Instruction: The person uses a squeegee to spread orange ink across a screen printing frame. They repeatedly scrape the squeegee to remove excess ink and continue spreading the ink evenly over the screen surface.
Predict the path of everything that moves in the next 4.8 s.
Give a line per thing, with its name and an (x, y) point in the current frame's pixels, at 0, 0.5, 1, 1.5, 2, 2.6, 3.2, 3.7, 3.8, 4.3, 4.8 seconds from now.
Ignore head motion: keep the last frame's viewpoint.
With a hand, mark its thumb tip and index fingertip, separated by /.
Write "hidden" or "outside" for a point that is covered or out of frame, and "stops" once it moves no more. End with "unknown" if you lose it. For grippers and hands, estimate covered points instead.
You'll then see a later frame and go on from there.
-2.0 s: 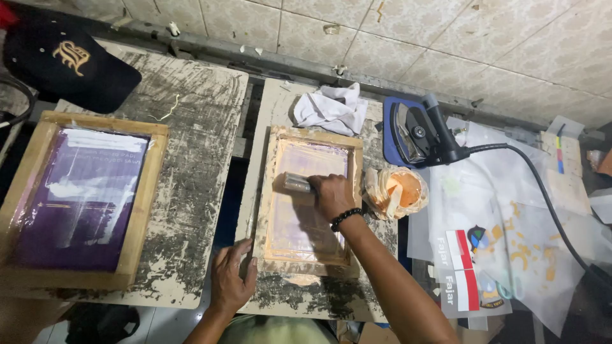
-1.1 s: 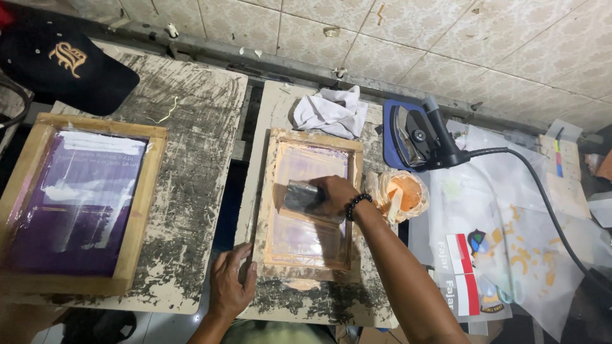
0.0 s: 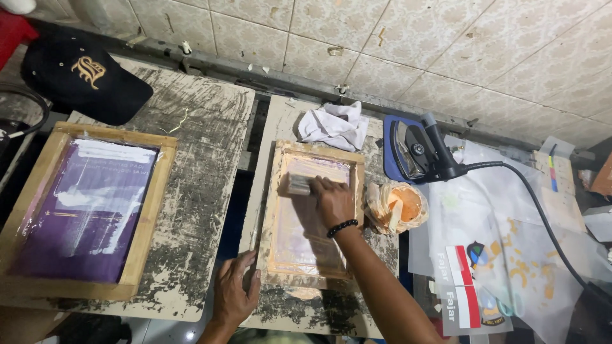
metal-handled squeegee: (312, 187) (315, 170) (308, 213) (320, 175) (317, 185) (309, 211) (319, 175) (317, 229) (321, 223) (313, 168) (309, 226)
right hand: (315, 192)/(309, 178) (329, 170)/(318, 167) (313, 217)/(307, 204) (336, 178)/(326, 174) (328, 184)/(321, 186) (309, 219)/(305, 203) (328, 176)/(321, 172) (322, 234)/(317, 223) (329, 231)/(324, 224) (323, 168)/(314, 165) (314, 230)/(304, 216)

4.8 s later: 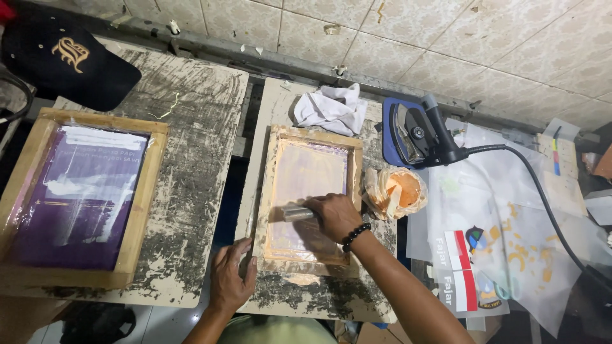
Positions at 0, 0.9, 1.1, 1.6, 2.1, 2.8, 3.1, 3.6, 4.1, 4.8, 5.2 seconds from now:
metal-handled squeegee: (306, 212) (316, 154) (317, 159) (314, 213) (306, 156) (317, 180) (309, 194) (316, 162) (315, 207) (309, 207) (310, 176)
right hand: (311, 216)/(301, 202) (327, 155)/(320, 154) (332, 165)/(319, 154) (325, 217)/(320, 213) (316, 158)/(308, 154) (326, 180)/(317, 173) (311, 198)/(308, 186) (332, 165)/(319, 160) (329, 214)/(322, 208) (310, 218)/(304, 196) (312, 185)/(308, 162)

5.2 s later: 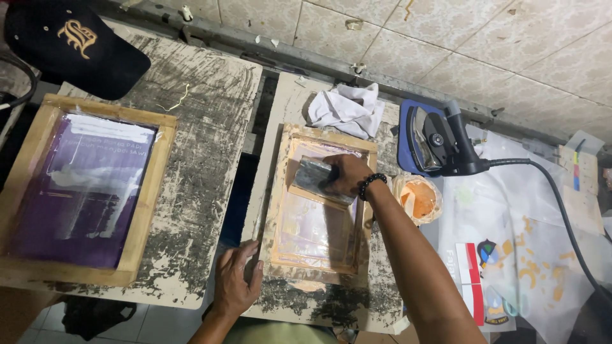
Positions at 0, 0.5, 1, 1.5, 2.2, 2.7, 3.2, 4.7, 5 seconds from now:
metal-handled squeegee: (321, 181) (328, 168) (321, 215) (328, 175) (315, 223) (320, 202) (329, 162) (319, 189) (328, 188)
right hand: (323, 190)/(320, 165) (331, 180)/(332, 164) (328, 226)/(320, 206) (337, 186)/(329, 162) (322, 231)/(314, 213) (326, 214)/(319, 189) (335, 169)/(330, 156) (325, 193)/(316, 181) (339, 190)/(331, 184)

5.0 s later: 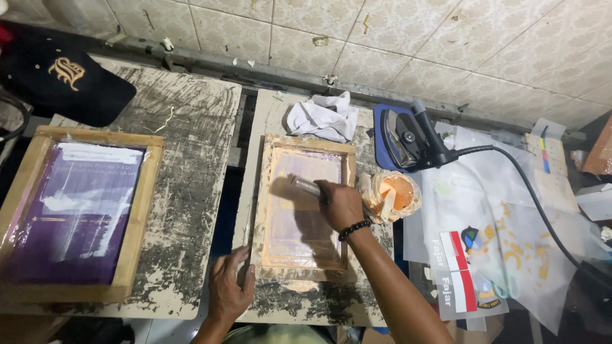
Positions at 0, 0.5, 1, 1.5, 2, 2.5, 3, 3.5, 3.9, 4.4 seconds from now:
metal-handled squeegee: (312, 188) (309, 192) (309, 178) (312, 180) (292, 177) (311, 199) (306, 194) (309, 186) (324, 229) (343, 247)
right hand: (322, 189)/(315, 185) (318, 191)/(310, 190) (322, 182)/(310, 179) (321, 184)/(320, 187) (303, 181)/(291, 174) (312, 201)/(306, 191) (320, 192)/(308, 190) (317, 190)/(306, 185) (327, 228)/(315, 217) (332, 231)/(354, 218)

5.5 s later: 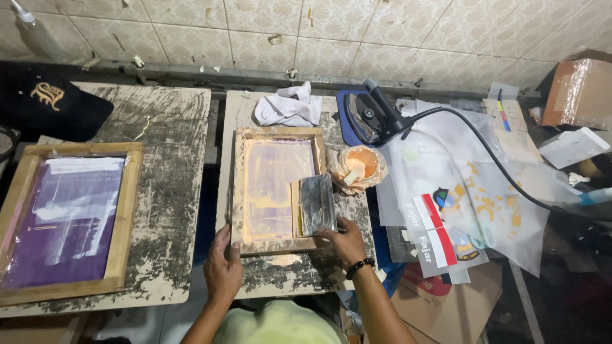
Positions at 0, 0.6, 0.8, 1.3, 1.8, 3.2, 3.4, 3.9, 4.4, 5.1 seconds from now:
left hand: (236, 243)/(227, 226) (230, 225)/(217, 203) (226, 222)/(215, 201) (226, 221)/(215, 200) (227, 231)/(215, 218) (309, 263)/(289, 253) (303, 256)/(290, 252) (277, 249)/(283, 236) (271, 172)/(281, 159) (160, 226)/(149, 215)
right hand: (319, 230)/(337, 216) (330, 213)/(330, 210) (330, 211)/(332, 206) (326, 208)/(328, 206) (332, 229)/(336, 214) (331, 225)/(333, 208) (331, 226)/(333, 210) (334, 226)/(336, 210) stops

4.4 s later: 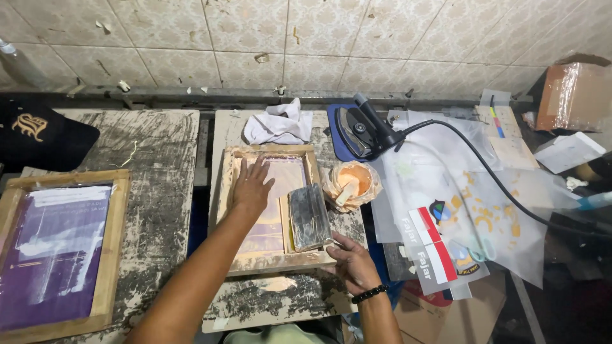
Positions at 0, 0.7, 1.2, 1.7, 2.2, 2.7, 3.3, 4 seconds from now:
left hand: (263, 192)/(274, 179) (145, 260)/(133, 250) (266, 276)/(246, 289) (290, 284)/(266, 285) (273, 280)/(259, 285) (286, 281)/(274, 274) (286, 321)/(288, 296) (277, 204)/(278, 181)

